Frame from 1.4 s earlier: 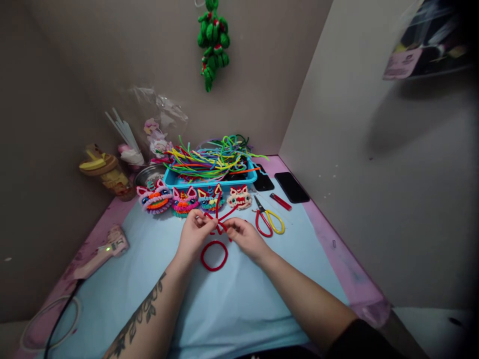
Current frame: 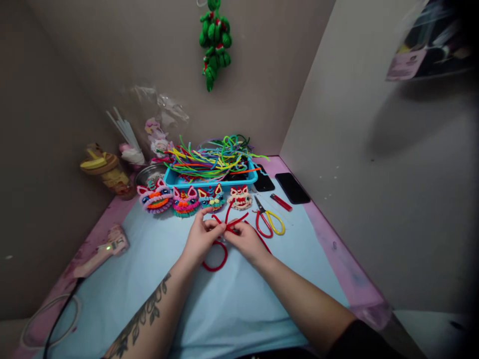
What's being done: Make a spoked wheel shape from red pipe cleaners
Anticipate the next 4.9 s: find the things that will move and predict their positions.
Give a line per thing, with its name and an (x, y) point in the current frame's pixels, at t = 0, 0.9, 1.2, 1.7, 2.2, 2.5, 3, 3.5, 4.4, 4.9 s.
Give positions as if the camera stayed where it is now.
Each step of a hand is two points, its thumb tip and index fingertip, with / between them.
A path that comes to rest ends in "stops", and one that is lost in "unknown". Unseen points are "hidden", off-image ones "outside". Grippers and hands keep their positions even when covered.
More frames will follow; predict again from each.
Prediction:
red pipe cleaner spokes: (226, 225) (218, 221) (224, 224) (220, 223) (213, 220) (212, 220) (214, 221) (222, 225) (223, 223) (226, 220)
left hand: (225, 225)/(214, 211) (217, 220)/(203, 214) (223, 223)/(208, 217) (219, 221)/(205, 216) unknown
right hand: (222, 232)/(224, 236) (221, 237)/(223, 236) (223, 232)/(224, 233) (222, 234)/(225, 235) (222, 236)/(223, 235) (221, 239)/(224, 237) (230, 223)/(226, 224) (224, 230)/(225, 234) (227, 228)/(229, 230) (229, 225)/(232, 229)

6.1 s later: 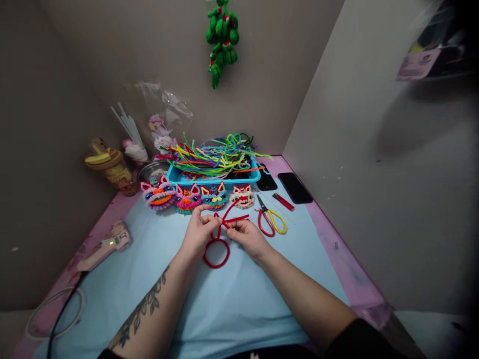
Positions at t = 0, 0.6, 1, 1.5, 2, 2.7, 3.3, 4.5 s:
red pipe cleaner spokes: (222, 221) (221, 221) (219, 219) (217, 218) (214, 216) (217, 218) (221, 216) (229, 220)
left hand: (222, 220)/(211, 208) (220, 218)/(209, 208) (219, 216)/(208, 208) (217, 215)/(206, 207) (214, 215)/(204, 207) (217, 218)/(207, 209) (220, 214)/(210, 209) (224, 223)/(221, 208)
right hand: (225, 231)/(225, 232) (226, 230)/(228, 231) (227, 230)/(228, 231) (227, 230)/(230, 232) (227, 229)/(229, 230) (234, 225)/(234, 228) (229, 226)/(226, 226) (236, 220)/(236, 217)

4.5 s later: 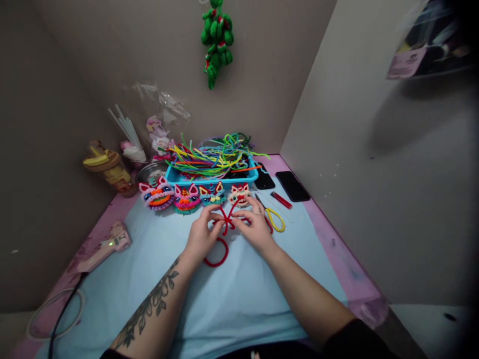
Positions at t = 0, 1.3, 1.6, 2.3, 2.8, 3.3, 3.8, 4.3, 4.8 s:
red pipe cleaner spokes: (227, 219) (234, 216) (236, 216) (226, 216) (226, 222) (224, 222) (222, 220) (216, 218) (214, 216)
left hand: (222, 222)/(219, 208) (228, 225)/(231, 224) (228, 223)/(227, 222) (224, 217)/(217, 208) (227, 221)/(218, 210) (224, 220)/(213, 210) (221, 218)/(212, 210) (215, 216)/(208, 210) (212, 214)/(206, 210)
right hand: (234, 219)/(234, 217) (235, 215)/(237, 222) (236, 213)/(238, 221) (230, 221)/(229, 223) (226, 226)/(227, 231) stops

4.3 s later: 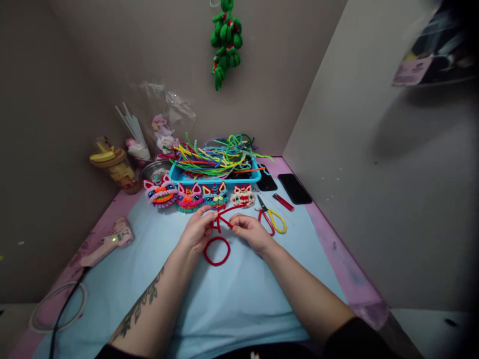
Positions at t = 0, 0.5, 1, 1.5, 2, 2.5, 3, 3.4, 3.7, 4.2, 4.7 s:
red pipe cleaner spokes: (219, 216) (217, 215) (223, 214) (230, 211) (229, 214) (230, 216) (230, 216) (231, 216) (232, 216) (231, 220) (231, 223)
left hand: (219, 215)/(211, 208) (216, 213)/(210, 208) (220, 218)/(208, 193) (221, 214)/(207, 195) (229, 216)/(214, 199) (232, 221)/(218, 204) (230, 219)/(217, 209) (228, 220)/(227, 219) (229, 221)/(229, 223) (229, 221)/(226, 228) (230, 225)/(227, 232)
right hand: (230, 228)/(232, 229) (230, 228)/(232, 229) (239, 216)/(235, 214) (239, 215)/(238, 219) (232, 221)/(233, 223) (234, 221)/(236, 227) (235, 219)/(237, 225) (236, 219)/(237, 224) (236, 219)/(236, 224) (232, 223)/(235, 228) (231, 228)/(234, 230)

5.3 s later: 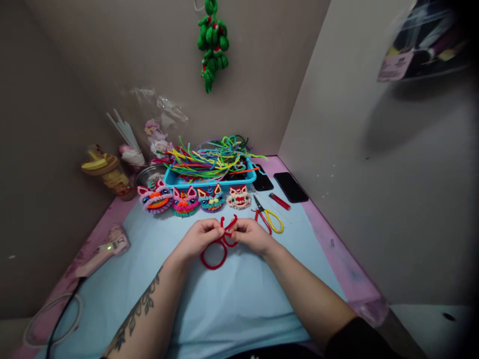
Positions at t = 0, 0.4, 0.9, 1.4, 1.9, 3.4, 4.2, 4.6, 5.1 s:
red pipe cleaner spokes: (226, 230) (225, 230) (222, 229) (220, 227) (228, 226) (222, 218) (231, 216) (237, 212) (226, 222)
left hand: (224, 230)/(219, 237) (223, 228)/(214, 236) (220, 227)/(214, 234) (219, 226)/(213, 232) (223, 229)/(221, 235) (219, 221)/(220, 224) (223, 227)/(225, 226) (219, 225)/(221, 218) (214, 221)/(218, 218)
right hand: (229, 236)/(229, 235) (233, 235)/(232, 234) (238, 233)/(234, 232) (241, 230)/(237, 230) (244, 213)/(239, 215) (247, 212)/(244, 212) (233, 220)/(236, 224) (237, 215)/(240, 220) (229, 226)/(232, 229)

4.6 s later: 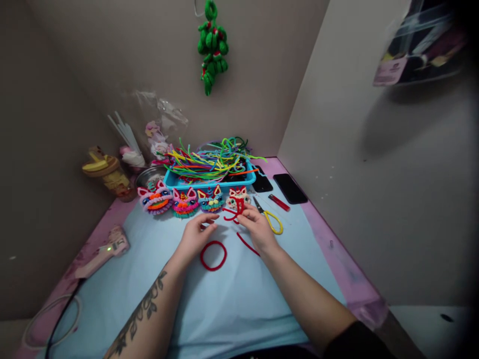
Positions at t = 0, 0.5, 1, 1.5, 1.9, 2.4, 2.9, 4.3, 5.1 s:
red pipe cleaner spokes: (237, 212) (226, 222) (256, 201) (247, 202) (239, 211) (227, 220) stops
red pipe cleaner ring: (213, 255) (213, 255) (214, 257) (217, 231) (218, 213) (223, 214) (224, 212) (223, 214) (227, 217)
left hand: (219, 225)/(220, 219) (213, 222)/(217, 219) (214, 246)/(211, 245) (213, 223)/(210, 226) (215, 216)/(214, 218) (215, 217)/(216, 218) (217, 217)/(218, 216) (219, 224)/(219, 229) (224, 229)/(223, 232)
right hand: (237, 216)/(239, 221) (229, 227)/(232, 229) (262, 202)/(260, 203) (254, 211)/(249, 212) (244, 221)/(241, 222) (235, 223)/(237, 229) (234, 222)/(234, 226) (237, 228)/(229, 227) (233, 229)/(225, 226)

